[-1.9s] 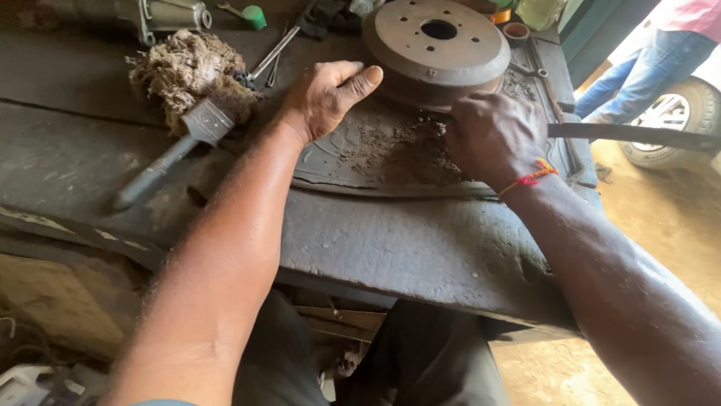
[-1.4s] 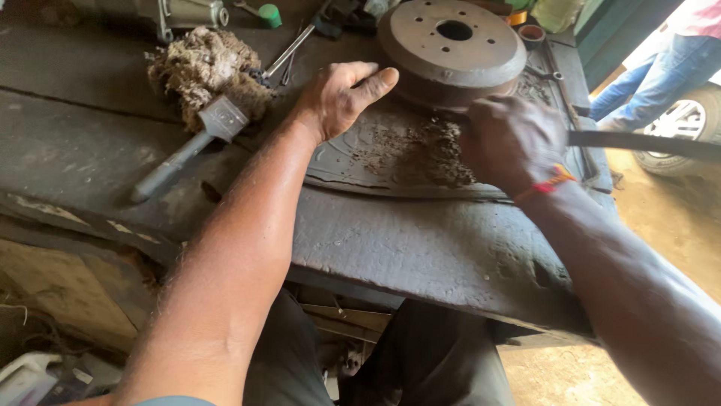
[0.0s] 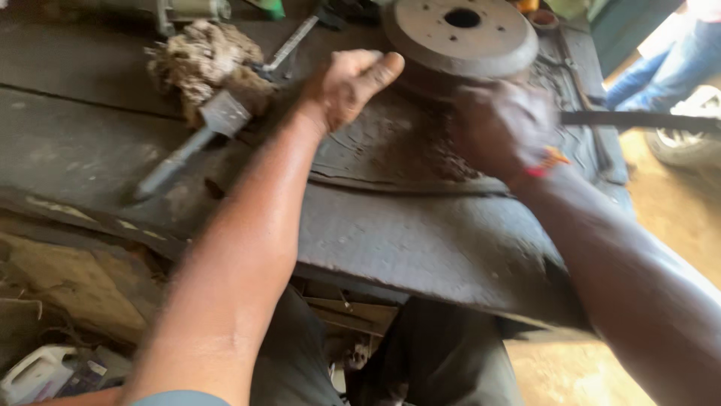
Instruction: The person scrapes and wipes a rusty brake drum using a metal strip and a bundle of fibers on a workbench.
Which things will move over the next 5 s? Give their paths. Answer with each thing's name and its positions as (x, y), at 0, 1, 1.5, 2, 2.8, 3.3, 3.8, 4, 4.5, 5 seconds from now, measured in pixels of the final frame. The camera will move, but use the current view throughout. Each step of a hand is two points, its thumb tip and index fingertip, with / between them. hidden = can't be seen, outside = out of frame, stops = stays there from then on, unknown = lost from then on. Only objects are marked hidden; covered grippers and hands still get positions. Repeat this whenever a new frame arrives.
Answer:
flat metal strip (hacksaw blade): (580, 118) (598, 119) (591, 120) (502, 56) (545, 52) (640, 96) (639, 133) (639, 146) (639, 180) (584, 155)
left hand: (395, 60)/(389, 61) (385, 57)/(378, 80) (377, 49)/(380, 53) (358, 27)/(358, 65) (362, 34)/(365, 36) (370, 40)/(367, 39) (371, 35)/(367, 60) (377, 37)/(376, 43) (373, 37)/(372, 56) (370, 36)/(374, 40)
right hand: (457, 102)/(470, 119) (467, 104)/(470, 107) (464, 107)/(467, 111) (384, 86)/(381, 82) (429, 99)/(417, 95) (520, 117)/(492, 103) (458, 98)/(439, 94) (497, 107)/(481, 104) (526, 126)/(523, 120) (481, 123)/(470, 109)

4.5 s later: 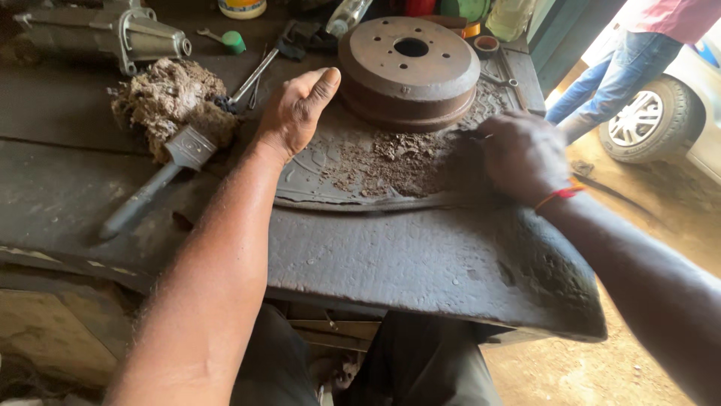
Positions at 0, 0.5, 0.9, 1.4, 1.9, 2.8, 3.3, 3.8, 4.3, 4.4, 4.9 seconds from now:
flat metal strip (hacksaw blade): (588, 182) (536, 163) (510, 152) (543, 162) (571, 147) (567, 160) (558, 161) (544, 142) (528, 145) (527, 144) (514, 102)
bundle of dirty brown fibers: (171, 101) (171, 101) (171, 101) (171, 101) (192, 85) (480, 72) (455, 76) (371, 7) (421, 9) (409, 13) (420, 18)
left hand: (334, 70)/(338, 85) (330, 71)/(337, 71) (331, 75)/(329, 70) (324, 83)/(318, 71) (206, 54)/(174, 40) (482, 75)/(469, 64) (460, 86)/(429, 54) (378, 25)/(379, 26) (419, 20)/(389, 3) (404, 25)/outside (459, 35)/(449, 35)
right hand: (484, 139)/(482, 134) (442, 141)/(431, 128) (412, 135)/(405, 128) (450, 127)/(438, 122) (472, 136)/(462, 134) (493, 121)/(487, 123) (491, 118)/(485, 121) (480, 78)/(476, 72) (434, 97)/(434, 74) (431, 97)/(432, 69) (454, 64)/(461, 44)

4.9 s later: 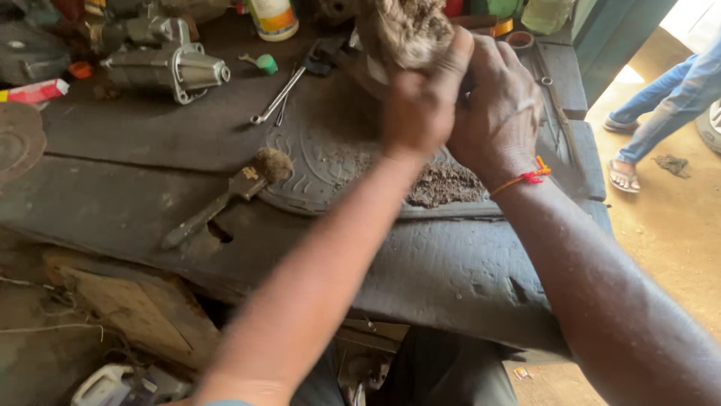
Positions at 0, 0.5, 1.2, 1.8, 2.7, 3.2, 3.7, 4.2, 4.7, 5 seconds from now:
flat metal strip (hacksaw blade): (529, 97) (515, 55) (450, 73) (517, 138) (502, 140) (490, 149) (485, 157) (498, 155) (501, 156) (508, 149)
bundle of dirty brown fibers: (408, 32) (375, 61) (302, 56) (333, 74) (350, 86) (360, 88) (352, 95) (347, 98) (371, 104) (315, 96)
left hand: (452, 41)/(452, 37) (371, 28)/(379, 22) (295, 31)/(318, 63) (333, 72)/(341, 80) (345, 71)/(348, 63) (364, 84)/(375, 87) (354, 98)/(361, 91) (346, 82)/(340, 70) (401, 98)/(401, 92) (319, 69)/(331, 79)
right hand: (455, 68)/(460, 48) (487, 57)/(504, 48) (462, 80)/(477, 98) (440, 118)/(467, 142) (429, 123)/(437, 112) (412, 130)/(419, 130) (414, 135)/(432, 146) (413, 154)/(433, 146) (413, 139)/(438, 134) (440, 126)/(456, 126)

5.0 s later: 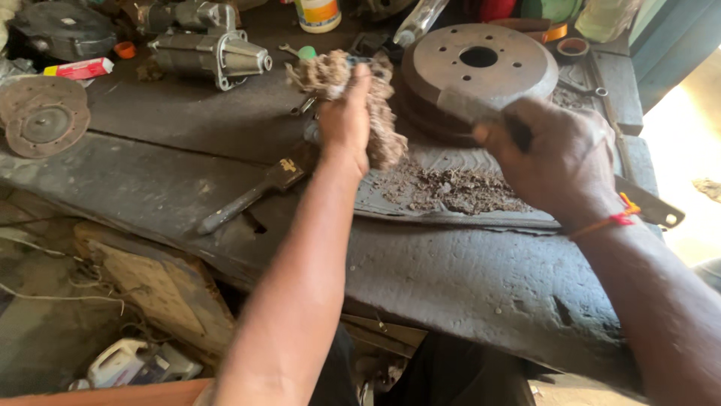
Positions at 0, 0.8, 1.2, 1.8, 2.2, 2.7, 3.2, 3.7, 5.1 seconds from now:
flat metal strip (hacksaw blade): (558, 159) (520, 134) (601, 148) (532, 107) (520, 113) (589, 126) (610, 143) (646, 144) (639, 136)
bundle of dirty brown fibers: (358, 92) (436, 110) (319, 69) (469, 48) (480, 59) (425, 38) (349, 96) (350, 98) (355, 91)
rusty brake drum: (478, 79) (478, 79) (478, 79) (478, 92) (469, 99) (439, 103) (433, 90) stops
left hand: (362, 65)/(369, 75) (464, 124)/(469, 107) (344, 65)/(344, 73) (459, 74)/(445, 63) (466, 85)/(454, 73) (413, 69)/(405, 74) (362, 130)/(339, 142) (389, 123)/(339, 129) (391, 115)/(344, 127)
right hand: (486, 131)/(501, 132) (482, 124)/(469, 80) (531, 104)/(547, 103) (537, 123)/(543, 122) (523, 134)/(528, 125) (524, 92)/(558, 69) (519, 126)/(538, 120) (531, 148)/(539, 145) (498, 147)/(520, 159)

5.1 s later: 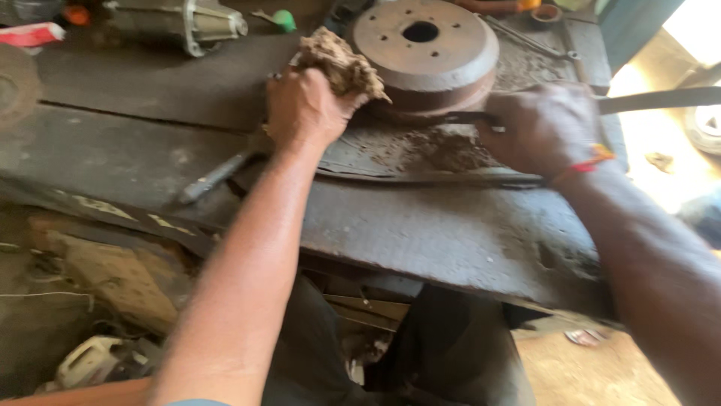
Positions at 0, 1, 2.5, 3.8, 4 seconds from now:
flat metal strip (hacksaw blade): (608, 105) (610, 106) (572, 117) (591, 118) (612, 107)
right hand: (481, 120)/(501, 131) (478, 117)/(495, 121) (450, 126)/(462, 130) (464, 119)/(460, 111) (478, 117)/(482, 117)

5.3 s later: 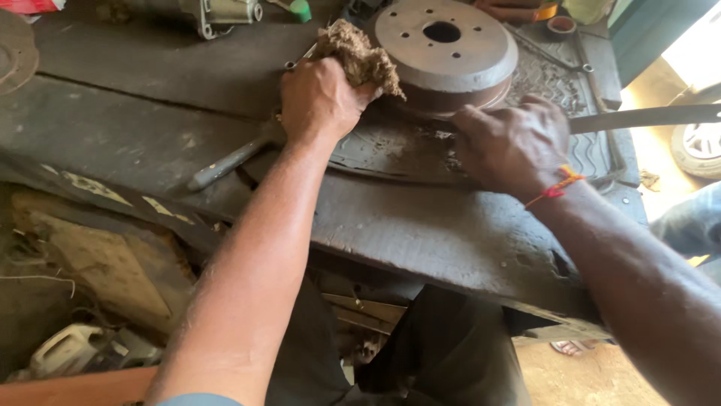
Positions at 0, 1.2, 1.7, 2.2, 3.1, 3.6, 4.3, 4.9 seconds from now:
flat metal strip (hacksaw blade): (586, 123) (572, 122) hidden hidden (631, 121) (633, 127) (606, 141) (563, 131)
bundle of dirty brown fibers: (358, 56) (365, 72) hidden hidden (357, 60) (360, 58) (359, 60) (354, 58)
left hand: (381, 82)/(345, 94) (364, 84)/(340, 81) unknown

